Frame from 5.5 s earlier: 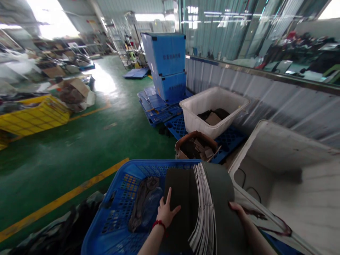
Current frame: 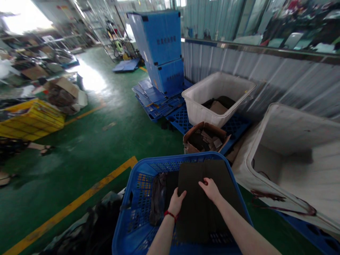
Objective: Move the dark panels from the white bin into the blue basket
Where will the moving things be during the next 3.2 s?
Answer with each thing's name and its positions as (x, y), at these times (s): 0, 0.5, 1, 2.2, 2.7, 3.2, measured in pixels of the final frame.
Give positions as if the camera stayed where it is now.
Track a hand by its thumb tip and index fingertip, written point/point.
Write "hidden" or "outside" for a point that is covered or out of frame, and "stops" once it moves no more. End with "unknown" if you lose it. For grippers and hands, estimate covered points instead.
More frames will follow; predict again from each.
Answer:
stack of dark panels: (193, 201) (192, 201) (187, 205) (153, 215) (165, 204) (174, 195)
right hand: (201, 181)/(202, 180) (202, 179)/(204, 178) (197, 186)/(198, 182) (201, 190)/(195, 179) (202, 191)/(196, 181) (201, 188)/(195, 179)

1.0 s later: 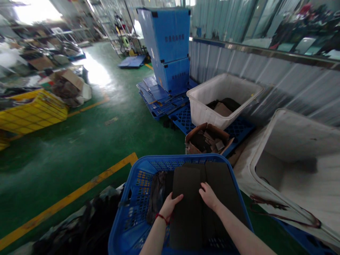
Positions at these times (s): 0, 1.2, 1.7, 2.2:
stack of dark panels: (187, 206) (152, 214) (164, 204) (173, 195)
left hand: (183, 194)/(180, 191) (142, 205)/(146, 203) unknown
right hand: (198, 187)/(199, 184) (202, 192)/(197, 181) (202, 193)/(198, 182) (202, 190)/(197, 181)

